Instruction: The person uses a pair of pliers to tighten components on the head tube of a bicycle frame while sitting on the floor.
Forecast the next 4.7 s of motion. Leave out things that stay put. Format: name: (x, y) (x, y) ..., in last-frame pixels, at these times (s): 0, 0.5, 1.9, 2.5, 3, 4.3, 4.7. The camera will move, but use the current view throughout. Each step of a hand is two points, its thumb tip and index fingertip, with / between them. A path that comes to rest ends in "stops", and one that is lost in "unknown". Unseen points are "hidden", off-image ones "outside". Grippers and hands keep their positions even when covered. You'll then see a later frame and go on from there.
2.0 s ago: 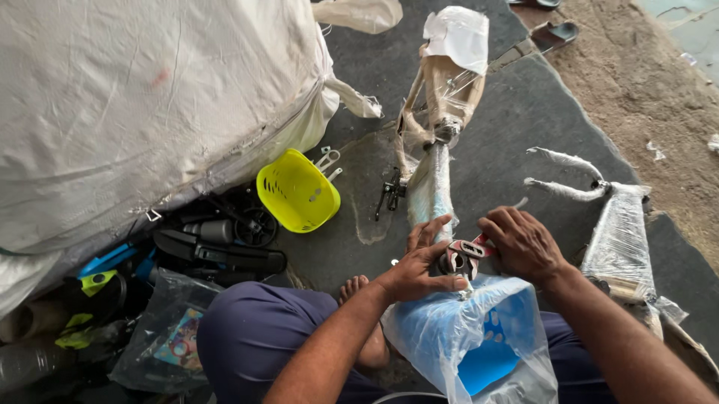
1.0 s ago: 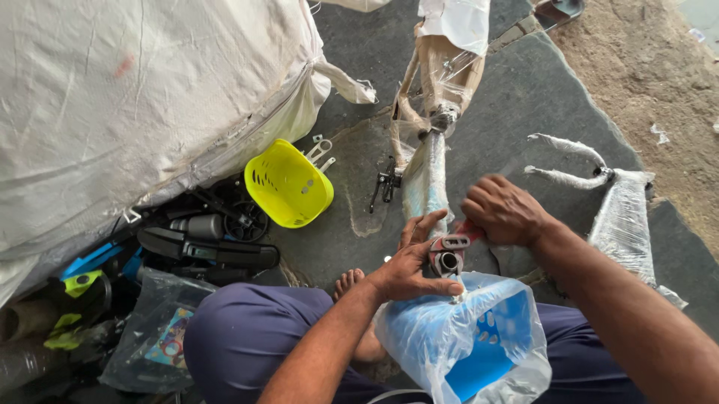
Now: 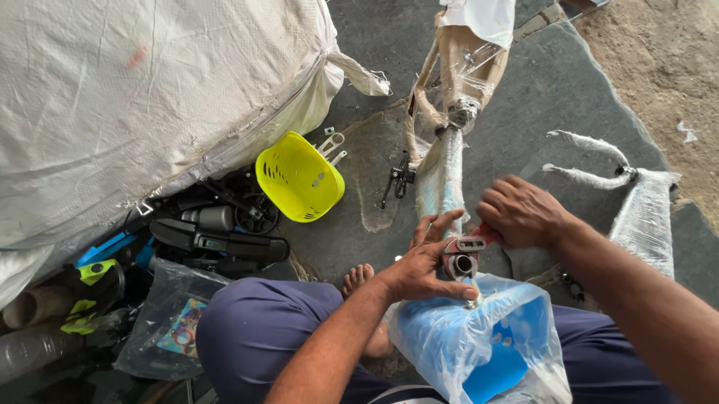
red-handled pliers: (482, 236) (485, 237) (484, 241) (496, 262) (557, 262) (497, 236) (502, 245)
plastic-wrapped bicycle frame: (449, 153) (450, 154) (450, 155) (452, 160) (470, 170) (451, 154) (451, 154)
left hand: (473, 305)/(479, 250) (474, 303)/(481, 250) (472, 310)/(480, 256) (471, 308)/(480, 257) (489, 298)/(455, 265) (471, 293)/(479, 250) (470, 295)/(479, 247)
right hand: (482, 226)/(490, 215) (486, 228)/(492, 217) (478, 232)/(488, 224) (501, 259)/(507, 251) (541, 254)/(531, 266) (511, 236)/(513, 203) (520, 251)/(529, 217)

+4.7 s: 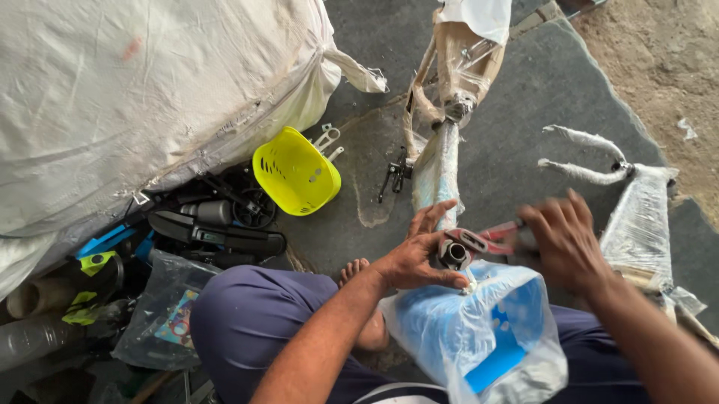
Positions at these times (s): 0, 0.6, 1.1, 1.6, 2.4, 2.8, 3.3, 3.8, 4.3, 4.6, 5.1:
red-handled pliers: (495, 240) (488, 223) (494, 228) (499, 237) (494, 240) (483, 226) (483, 224) (484, 226) (486, 225) (506, 249) (505, 245)
blue basket in plastic bag: (476, 328) (489, 317) (474, 323) (459, 332) (465, 327) (467, 332) (466, 328) (478, 326) (464, 328) (456, 328) (461, 322)
right hand: (514, 247)/(523, 212) (507, 220)/(510, 187) (510, 223)/(516, 192) (516, 244)/(526, 214) (515, 246)/(524, 223) (499, 217)/(506, 201) (494, 221)/(498, 197) (499, 220)/(503, 204) (496, 216)/(500, 205) (513, 263)/(529, 239) (519, 264)/(524, 235)

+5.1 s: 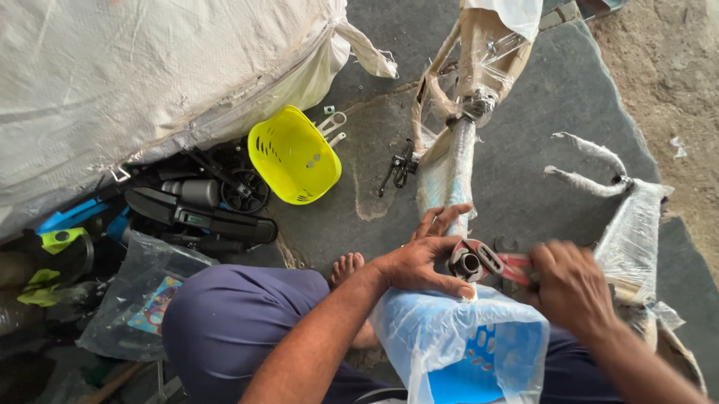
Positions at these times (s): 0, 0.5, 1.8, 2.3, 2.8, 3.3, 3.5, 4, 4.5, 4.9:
red-handled pliers: (511, 266) (512, 266) (509, 265) (510, 272) (513, 251) (514, 274) (504, 251) (507, 254) (511, 264) (514, 281)
plastic-wrapped bicycle frame: (462, 146) (461, 143) (470, 148) (473, 150) (479, 156) (472, 146) (470, 148) (472, 143) (472, 145) (479, 142)
right hand: (523, 288)/(532, 258) (523, 287)/(540, 266) (530, 273)/(533, 261) (526, 287)/(531, 269) (511, 253)/(513, 219) (531, 278)/(538, 268) (514, 249)/(515, 227) (518, 255)/(524, 239) (517, 269)/(523, 249) (528, 293)/(538, 281)

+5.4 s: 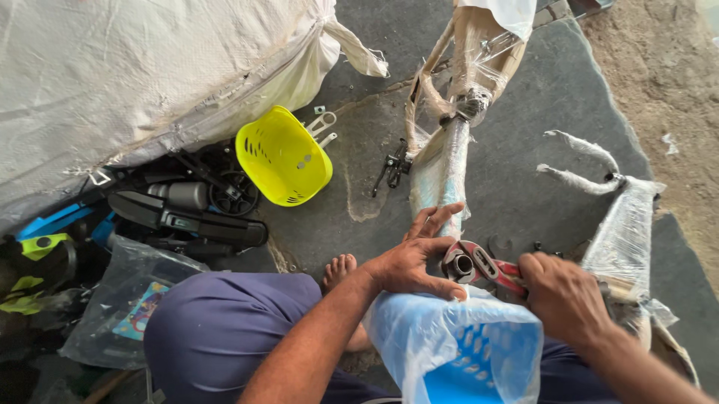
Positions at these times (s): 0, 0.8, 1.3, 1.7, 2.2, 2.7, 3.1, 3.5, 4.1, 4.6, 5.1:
red-handled pliers: (503, 274) (479, 234) (476, 234) (489, 255) (487, 251) (608, 272) (647, 280) (646, 267) (647, 360) (658, 394) (554, 313)
plastic-wrapped bicycle frame: (456, 144) (447, 144) (447, 142) (452, 140) (452, 149) (468, 124) (459, 123) (459, 123) (474, 127) (461, 131) (451, 141)
blue basket in plastic bag: (457, 348) (458, 346) (458, 348) (457, 346) (454, 356) (493, 303) (528, 281) (537, 282) (496, 312) (411, 322) (427, 349)
left hand: (456, 303)/(469, 259) (452, 302)/(468, 249) (452, 304)/(469, 248) (453, 306)/(469, 254) (452, 306)/(468, 251) (413, 255)/(423, 237) (431, 272)/(436, 264) (429, 277)/(437, 266) (446, 261)/(435, 252) (433, 295)/(420, 287) (418, 272)/(402, 270)
right hand: (514, 279)/(525, 268) (486, 227)/(488, 216) (482, 228)/(484, 214) (496, 253)/(498, 239) (500, 247)/(501, 236) (585, 269)/(576, 264) (607, 276)/(606, 274) (602, 285)/(614, 278) (627, 345)/(609, 339) (634, 388)/(621, 377) (537, 335)/(525, 317)

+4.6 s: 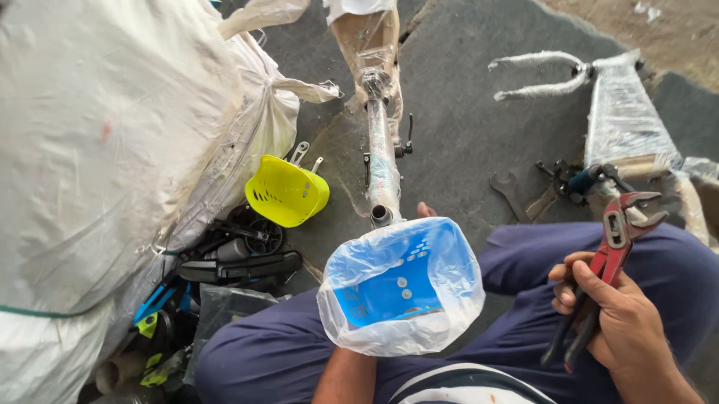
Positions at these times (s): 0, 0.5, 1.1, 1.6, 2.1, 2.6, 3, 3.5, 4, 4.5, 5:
red-handled pliers: (608, 264) (520, 232) (458, 212) (426, 190) (440, 201) (431, 201) (436, 203) (454, 223) (449, 230) (457, 230) (443, 212)
plastic-wrapped bicycle frame: (377, 118) (384, 128) (364, 123) (362, 119) (372, 113) (380, 122) (414, 122) (417, 126) (404, 116) (411, 115) (408, 112)
blue basket in plastic bag: (402, 286) (430, 305) (415, 275) (420, 275) (410, 282) (396, 285) (435, 300) (418, 308) (386, 294) (393, 290) (420, 276)
left hand: (417, 258)/(406, 256) (405, 245)/(393, 248) (364, 235)/(364, 204) (390, 250)/(402, 200) (390, 256)/(401, 207) (384, 243)/(390, 199) (398, 254)/(401, 238) (402, 254)/(402, 238) (379, 251)/(407, 201) (390, 260)/(420, 217) (400, 262)/(418, 214)
right hand: (585, 266)/(574, 262) (507, 256)/(504, 247) (468, 227)/(453, 192) (443, 180)/(423, 155) (455, 198)/(454, 176) (450, 197)/(450, 181) (454, 201)/(458, 186) (474, 230)/(485, 216) (477, 242)/(478, 217) (484, 230)/(479, 207) (463, 196)/(461, 184)

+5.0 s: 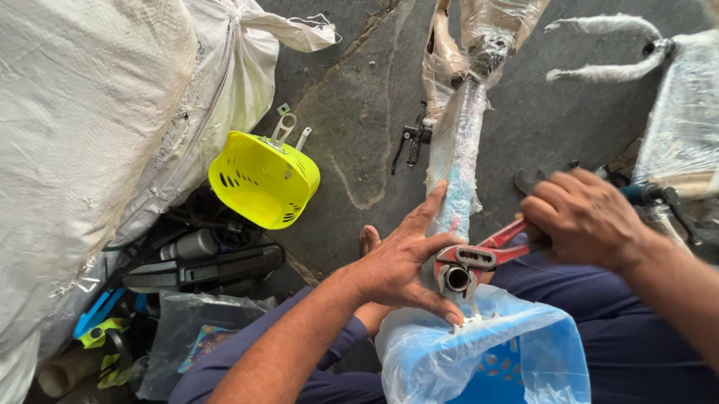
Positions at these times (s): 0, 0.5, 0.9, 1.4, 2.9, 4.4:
red-handled pliers: (501, 245) (513, 267) (517, 266) (515, 283) (496, 303) (599, 338)
plastic-wrapped bicycle frame: (471, 107) (477, 114) (490, 109) (485, 109) (482, 115) (633, 149)
blue basket in plastic bag: (483, 353) (476, 361) (483, 354) (475, 359) (426, 357) outside
left hand: (451, 326)/(471, 251) (444, 305)/(447, 224) (429, 275)/(424, 256) (425, 265)/(416, 259) (419, 261)/(407, 253) (486, 359)/(518, 322)
right hand: (531, 224)/(532, 211) (539, 275)/(547, 248) (532, 277)/(549, 255) (523, 306)/(556, 291) (519, 371)/(498, 323) (652, 384)/(594, 343)

